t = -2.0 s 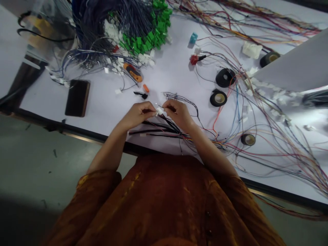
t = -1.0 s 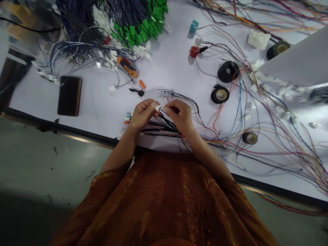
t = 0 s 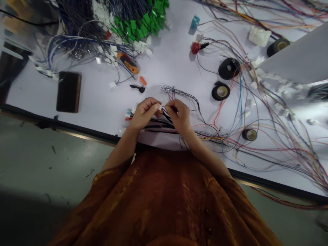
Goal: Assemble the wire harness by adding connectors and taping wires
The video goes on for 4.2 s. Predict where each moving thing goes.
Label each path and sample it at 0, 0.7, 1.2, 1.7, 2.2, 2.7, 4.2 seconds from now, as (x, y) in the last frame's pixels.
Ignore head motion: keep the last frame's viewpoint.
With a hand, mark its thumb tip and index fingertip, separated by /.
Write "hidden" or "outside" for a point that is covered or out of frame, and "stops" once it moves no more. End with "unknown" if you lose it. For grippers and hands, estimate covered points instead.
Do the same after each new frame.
black electrical tape roll: (221, 91) (221, 91) (221, 91) (221, 91) (221, 91) (216, 92) (168, 106)
left hand: (161, 105)/(160, 106) (160, 106)/(159, 104) (154, 102)/(156, 104) (154, 101)/(156, 104) (149, 100)/(153, 104) (151, 104)/(153, 105) (167, 110)/(166, 111)
right hand: (167, 107)/(168, 111) (162, 107)/(162, 111) (167, 117)/(167, 115) (164, 114)/(164, 116) (211, 131)/(210, 120) (220, 89)/(222, 86) (167, 101)/(170, 100)

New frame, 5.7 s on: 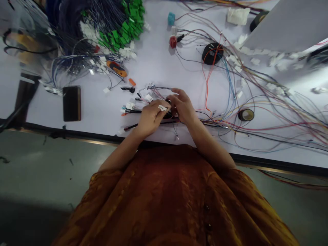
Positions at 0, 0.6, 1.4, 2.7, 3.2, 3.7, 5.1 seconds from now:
black electrical tape roll: (170, 107) (175, 100) (175, 102) (180, 100) (181, 109) (161, 100) hidden
left hand: (169, 107)/(170, 109) (156, 100)/(157, 103) (156, 100)/(156, 100) (164, 99)/(165, 102) (173, 98)/(170, 103) (173, 110)/(175, 111) (172, 106)/(168, 106)
right hand: (170, 93)/(172, 92) (174, 97)/(175, 89) (177, 99)/(176, 95) (182, 99)/(183, 93) (178, 113)/(182, 100) (177, 111)/(173, 106) (173, 108)/(173, 111)

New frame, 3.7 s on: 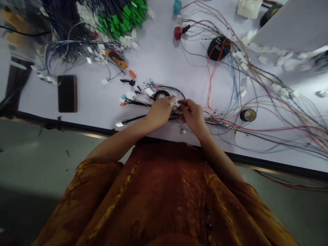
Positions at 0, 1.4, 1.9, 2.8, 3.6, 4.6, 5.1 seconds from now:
black electrical tape roll: (161, 96) hidden (197, 85) (203, 80) stops
wire harness with black taped branches: (174, 115) (173, 110) (167, 111) (162, 110) (167, 108) stops
left hand: (173, 106)/(176, 107) (173, 102)/(169, 102) (165, 98)/(165, 101) (137, 104)/(138, 99) (125, 91)/(125, 89) (154, 101)/(159, 101) (155, 101)/(164, 96)
right hand: (178, 107)/(174, 102) (174, 105)/(174, 107) (183, 89)/(187, 80) (166, 114)/(164, 111) (178, 96)/(172, 95) (177, 85)/(175, 80) (170, 74)/(168, 75)

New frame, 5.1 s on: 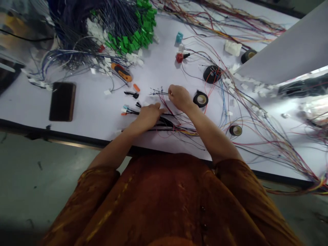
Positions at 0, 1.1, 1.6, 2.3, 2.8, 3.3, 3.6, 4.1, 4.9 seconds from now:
white multi-pin connector: hidden (162, 106) (163, 108) (165, 108) hidden hidden hidden hidden (149, 95)
left hand: (158, 114)/(165, 110) (169, 108)/(169, 103) (170, 110)/(171, 108) (173, 108)/(175, 105) (175, 102)/(174, 104) (169, 99)/(170, 102) (168, 100)/(169, 104) (165, 99)/(165, 102) (146, 89)/(151, 90)
right hand: (173, 92)/(170, 92) (177, 109)/(177, 110) (177, 105)/(178, 105) (180, 102)/(181, 107) (173, 108)/(171, 108) (176, 105)/(175, 107) (168, 106)/(171, 107) (186, 100)/(187, 96) (165, 86)/(164, 88)

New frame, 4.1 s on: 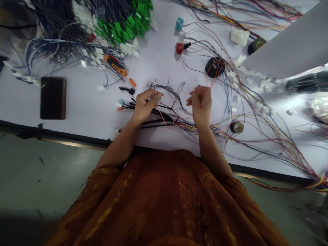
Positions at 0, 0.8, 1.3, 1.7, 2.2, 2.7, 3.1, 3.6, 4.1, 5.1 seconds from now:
wire harness with black taped branches: (168, 118) (163, 115) (158, 113) (156, 111) (155, 112) (157, 112) (159, 113) (159, 114) (168, 118) (170, 120)
white multi-pin connector: hidden (145, 91) (144, 91) (144, 91) (147, 93) (151, 96) (151, 95) (152, 97) (146, 95) (145, 93)
left hand: (163, 95)/(162, 99) (141, 85)/(147, 85) (140, 83)/(149, 88) (140, 83)/(149, 87) (144, 86)/(149, 90) (152, 91)/(152, 93) (150, 89)/(152, 95) (152, 90)/(152, 97) (143, 86)/(147, 87) (141, 86)/(146, 88)
right hand: (186, 96)/(186, 92) (162, 82)/(161, 84) (156, 95)/(158, 98) (156, 98)/(158, 102) (154, 99)/(156, 105) (156, 100)/(158, 107) (154, 99)/(156, 105) (156, 101)/(161, 108) (181, 109)/(177, 107) (188, 124)/(187, 122)

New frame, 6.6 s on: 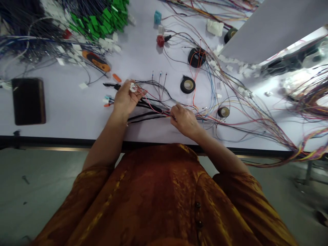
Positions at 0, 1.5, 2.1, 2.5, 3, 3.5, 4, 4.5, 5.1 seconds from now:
wire harness with black taped branches: (161, 111) (160, 111) (157, 109) (155, 107) (153, 106) (151, 105) (150, 105) (151, 105) (154, 106)
left hand: (128, 80)/(131, 81) (132, 78)/(134, 84) (132, 77)/(136, 79) (132, 79)/(134, 79) (130, 75)/(135, 78) (132, 74)/(136, 78) (134, 77)/(137, 79) (138, 77)/(138, 79) (133, 77)/(137, 80)
right hand: (174, 116)/(172, 116) (189, 111)/(189, 103) (160, 77)/(161, 74) (136, 75)/(140, 78) (145, 84)/(148, 88) (143, 83)/(148, 91) (143, 83)/(148, 92) (144, 78)/(151, 92) (147, 85)/(151, 90)

